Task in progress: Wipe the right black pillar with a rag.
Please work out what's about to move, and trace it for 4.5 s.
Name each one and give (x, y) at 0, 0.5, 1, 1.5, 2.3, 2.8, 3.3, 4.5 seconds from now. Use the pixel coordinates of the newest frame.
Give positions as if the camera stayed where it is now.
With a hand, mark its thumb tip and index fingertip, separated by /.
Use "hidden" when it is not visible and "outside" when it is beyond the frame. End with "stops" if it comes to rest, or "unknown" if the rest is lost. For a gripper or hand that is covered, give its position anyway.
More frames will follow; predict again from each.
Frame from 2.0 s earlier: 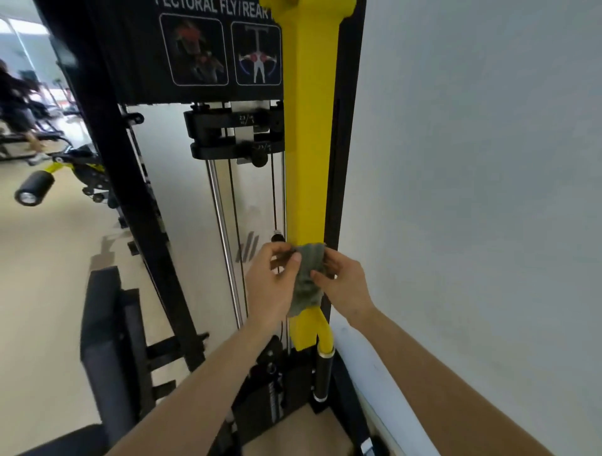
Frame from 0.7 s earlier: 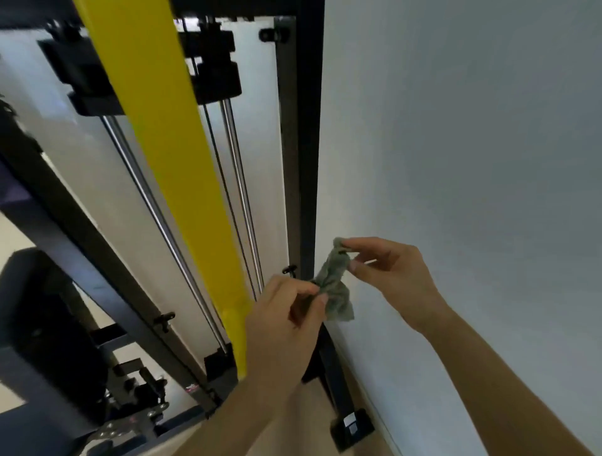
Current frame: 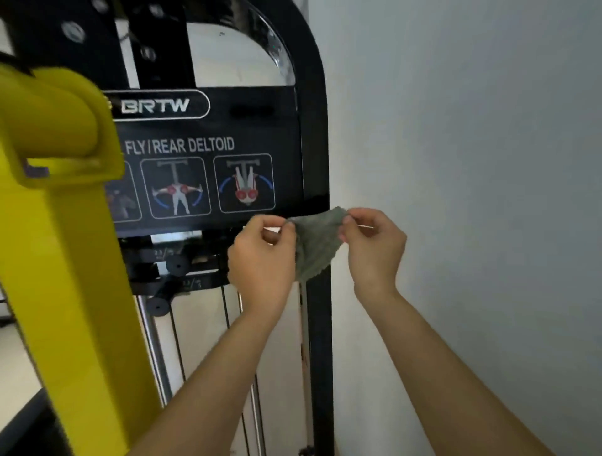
gray-green rag: (316, 241) (307, 141) (297, 78) (269, 29) (265, 26) outside outside (290, 37)
left hand: (287, 220)/(287, 224) (292, 126)/(290, 100) (276, 56)/(288, 34) outside outside outside outside (288, 25)/outside
right hand: (347, 217)/(347, 211) (315, 128)/(331, 97) (295, 63)/(304, 22) (268, 33)/outside (270, 20)/(271, 4) outside outside (305, 61)/(309, 57)

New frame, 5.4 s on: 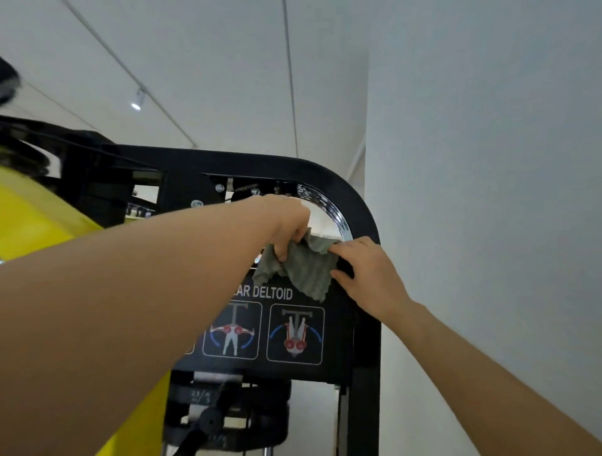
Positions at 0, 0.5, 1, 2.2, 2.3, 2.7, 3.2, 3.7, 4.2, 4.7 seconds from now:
gray-green rag: (301, 265) (264, 259) (326, 268) (374, 340) (372, 355) (366, 405) outside outside outside outside
left hand: (286, 258)/(296, 240) (256, 259)/(259, 245) (325, 269)/(326, 245) (361, 346)/(365, 320) (360, 364)/(364, 336) (353, 431)/(350, 399) outside/(346, 439) outside outside outside
right hand: (331, 275)/(327, 249) (280, 256)/(288, 246) (362, 274)/(361, 273) (379, 354)/(378, 323) (377, 367)/(377, 335) (379, 399)/(380, 382) (381, 430)/(374, 432) outside outside outside

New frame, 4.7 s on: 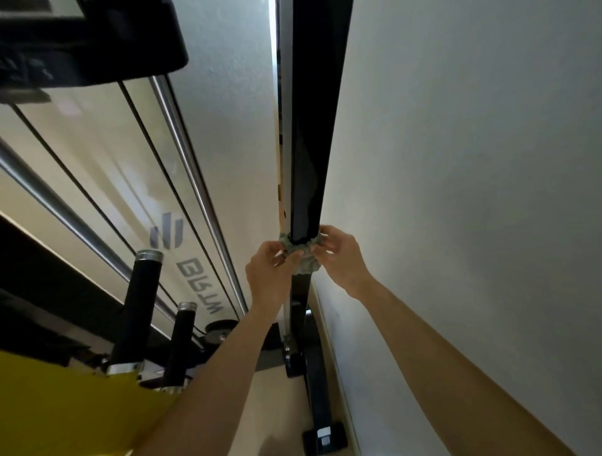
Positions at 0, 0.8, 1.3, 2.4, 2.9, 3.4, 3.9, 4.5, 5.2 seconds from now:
gray-green rag: (302, 255) (299, 294) (296, 322) (296, 352) (318, 374) (312, 365) (309, 348) (317, 364) (309, 352)
left hand: (301, 249)/(288, 245) (296, 294)/(287, 295) (294, 324)/(288, 324) (295, 360)/(288, 351) (309, 370)/(310, 369) (306, 369)/(305, 368) (310, 372)/(305, 367) (308, 378)/(306, 368) (277, 360)/(276, 350)
right hand: (311, 247)/(310, 232) (304, 294)/(306, 276) (300, 321)/(300, 310) (302, 349)/(300, 345) (319, 361)/(327, 365) (312, 371)/(313, 357) (302, 351)/(302, 335) (314, 374)/(312, 356) (301, 359)/(309, 341)

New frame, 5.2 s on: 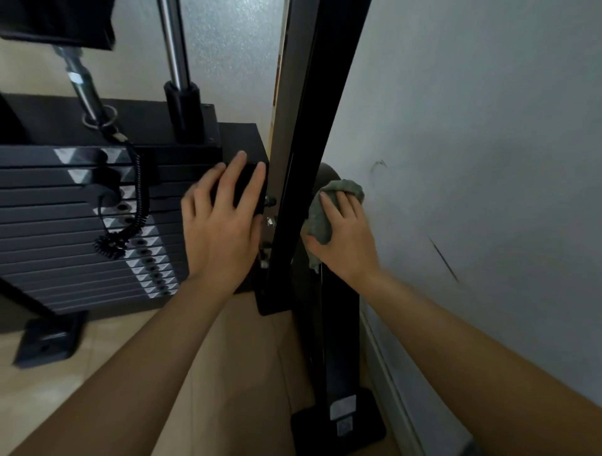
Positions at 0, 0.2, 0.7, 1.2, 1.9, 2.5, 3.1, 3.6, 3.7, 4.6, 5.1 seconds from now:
gray-green rag: (326, 216) (331, 251) (322, 216) (330, 244) (338, 272) (340, 355) (341, 429) (342, 375) (342, 359) (369, 260) (364, 274)
left hand: (251, 210)/(251, 164) (251, 211)/(253, 165) (254, 214)/(253, 165) (304, 233)/(305, 210) (333, 255)/(311, 260) (337, 345)/(312, 342) (341, 415)/(320, 414) (340, 357)/(319, 361) (340, 341)/(319, 345) (332, 240)/(334, 231) (312, 287)/(326, 247)
right hand: (305, 233)/(326, 192) (311, 270)/(333, 230) (307, 236)/(318, 191) (327, 250)/(333, 217) (343, 247)/(353, 241) (348, 344)/(352, 321) (348, 412)/(345, 394) (349, 357)/(350, 337) (349, 340)/(352, 320) (372, 245)/(373, 236) (376, 238)/(357, 252)

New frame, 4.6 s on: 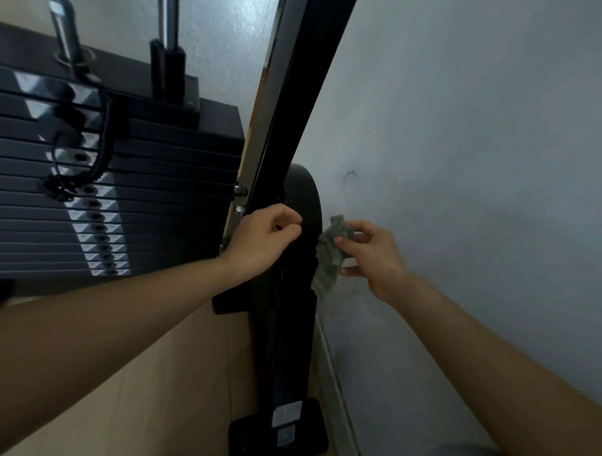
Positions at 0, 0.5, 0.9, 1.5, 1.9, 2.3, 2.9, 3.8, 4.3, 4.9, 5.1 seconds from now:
gray-green rag: (330, 254) (325, 271) (325, 252) (323, 280) (325, 226) (323, 248) (317, 339) (331, 256) (294, 240) (273, 226) (278, 227)
left hand: (297, 227)/(300, 220) (271, 277)/(290, 238) (273, 282)/(289, 241) (276, 284)/(288, 241) (273, 285)/(285, 243) (271, 284)/(283, 243) (274, 286)/(285, 242) (295, 269)/(294, 242) (296, 231)/(297, 222) (277, 206)/(274, 219) (274, 208)/(285, 222)
right hand: (334, 239)/(337, 231) (339, 235)/(320, 249) (336, 223)/(322, 233) (327, 255)/(316, 266) (329, 212)/(317, 213) (330, 235)/(319, 240) (313, 327)/(311, 324) (323, 270)/(338, 249) (297, 256)/(305, 212) (293, 262)/(299, 207) (293, 264)/(300, 207)

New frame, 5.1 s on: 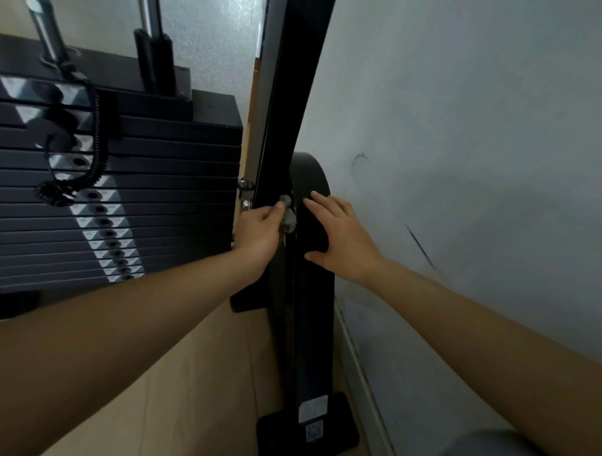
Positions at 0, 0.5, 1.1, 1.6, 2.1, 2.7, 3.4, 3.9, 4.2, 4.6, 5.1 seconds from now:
gray-green rag: (287, 218) (285, 240) (284, 265) (281, 318) (279, 371) (280, 377) (275, 309) (275, 290) (276, 344) (276, 295) (277, 226)
left hand: (281, 198)/(294, 212) (286, 222)/(284, 223) (289, 254)/(283, 253) (290, 304)/(284, 307) (281, 359)/(282, 369) (285, 355)/(285, 364) (265, 289)/(285, 300) (259, 264)/(287, 278) (272, 311)/(289, 329) (263, 265)/(287, 280) (263, 214)/(284, 212)
right hand: (306, 255)/(309, 196) (307, 256)/(310, 197) (310, 255)/(312, 199) (310, 257)/(313, 202) (310, 255)/(314, 203) (311, 256)/(313, 204) (310, 257)/(313, 205) (310, 256)/(313, 204) (300, 259)/(313, 206) stops

